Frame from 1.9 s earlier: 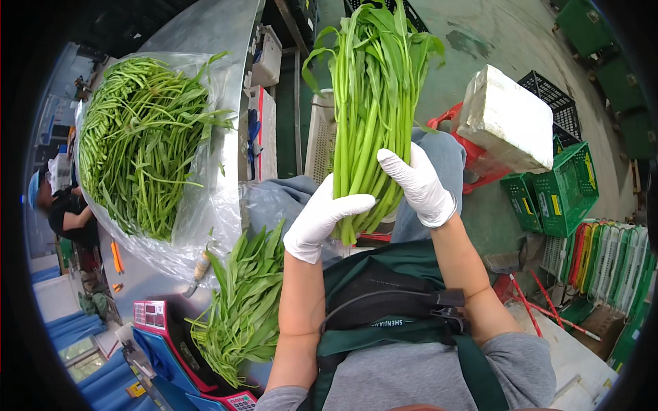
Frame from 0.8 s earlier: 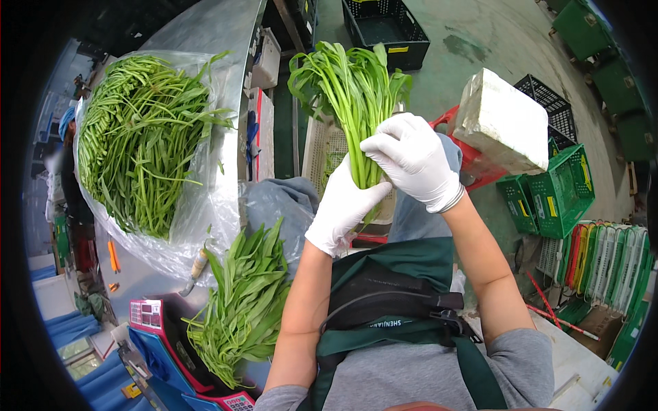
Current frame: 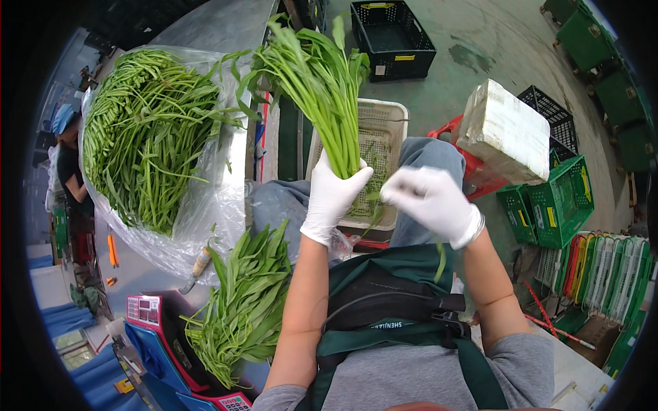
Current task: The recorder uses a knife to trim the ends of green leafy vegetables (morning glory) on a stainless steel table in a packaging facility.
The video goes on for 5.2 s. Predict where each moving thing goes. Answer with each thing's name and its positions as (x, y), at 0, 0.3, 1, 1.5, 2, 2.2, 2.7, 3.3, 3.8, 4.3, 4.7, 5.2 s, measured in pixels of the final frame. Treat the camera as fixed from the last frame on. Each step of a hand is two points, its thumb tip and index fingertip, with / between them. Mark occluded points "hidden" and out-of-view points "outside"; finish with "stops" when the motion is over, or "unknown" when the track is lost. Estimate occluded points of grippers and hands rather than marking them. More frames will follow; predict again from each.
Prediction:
bunch of morning glory: (325, 95) (373, 105) (393, 93) (427, 94) (433, 78) (436, 69) (421, 70) (496, 67) (491, 74) (496, 82) (490, 97) (498, 133)
left hand: (368, 170)/(356, 156) (392, 204)/(389, 187) (383, 181)/(385, 159) (365, 184)/(401, 177) (372, 159)/(376, 144) (390, 141)/(384, 130) (373, 132)/(364, 137) (311, 138)/(307, 132) (407, 180)/(399, 177) (362, 164)/(344, 166) (381, 153)/(363, 146) (371, 148)/(366, 160)
right hand: (389, 197)/(391, 192) (392, 153)/(365, 147) (399, 107)/(349, 107) (485, 95)/(401, 49) (427, 53)/(408, 52) (418, 57)/(409, 51) (420, 47)/(411, 37) (518, 45)/(503, 32) (504, 50)/(485, 41) (519, 57)/(501, 47) (508, 73)/(492, 58) (525, 111)/(508, 92)

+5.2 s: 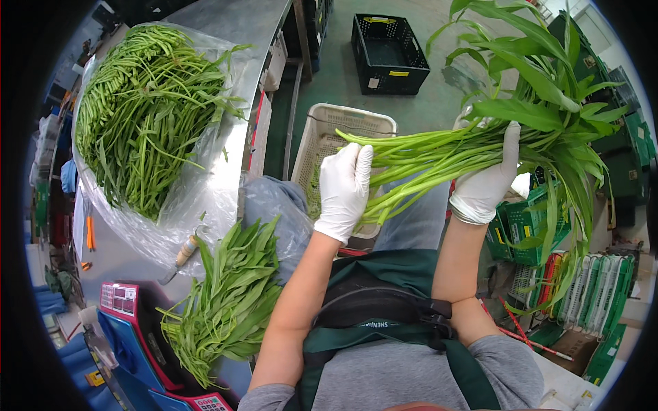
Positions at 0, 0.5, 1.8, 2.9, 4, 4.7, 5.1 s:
bunch of morning glory: (488, 146) (508, 162) (496, 164) (494, 169) (494, 169) (498, 174) (497, 174)
left hand: (371, 151)/(363, 163) (331, 153)/(322, 154) (367, 159)/(362, 169) (396, 186)/(382, 188) (410, 196)/(394, 189) (418, 210)/(399, 215) (413, 205)/(397, 211)
right hand: (515, 128)/(500, 111) (555, 154)/(539, 134) (535, 150)/(526, 135) (524, 160)/(511, 139) (521, 160)/(515, 138) (517, 167)/(499, 142) (514, 167)/(500, 144)

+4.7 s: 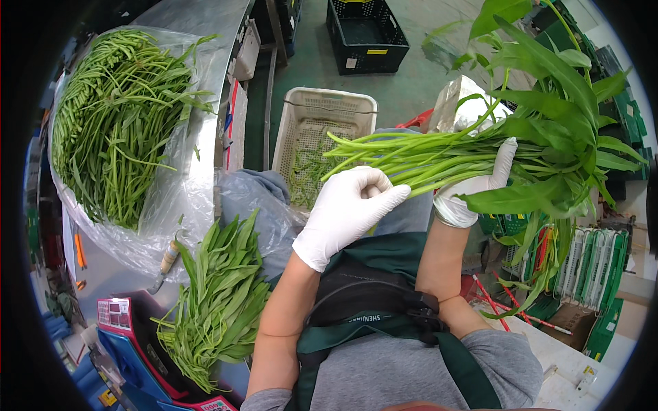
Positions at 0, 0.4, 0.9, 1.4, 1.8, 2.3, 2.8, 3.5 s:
bunch of morning glory: (488, 152) (487, 152) (485, 148) (484, 146) (476, 147) (481, 143) (486, 146) (470, 136)
left hand: (402, 194)/(383, 201) (397, 190)/(380, 197) (363, 153)/(360, 167) (370, 151)/(359, 158) (389, 157)/(377, 163) (402, 159)/(390, 163) (327, 144)/(318, 155) (345, 175)/(367, 156)
right hand: (509, 144)/(488, 117) (506, 144)/(489, 120) (508, 150)/(500, 126) (512, 146)/(503, 122) (510, 142)/(499, 120) (508, 138)/(488, 115) (520, 143)/(503, 116) (516, 126)/(495, 100)

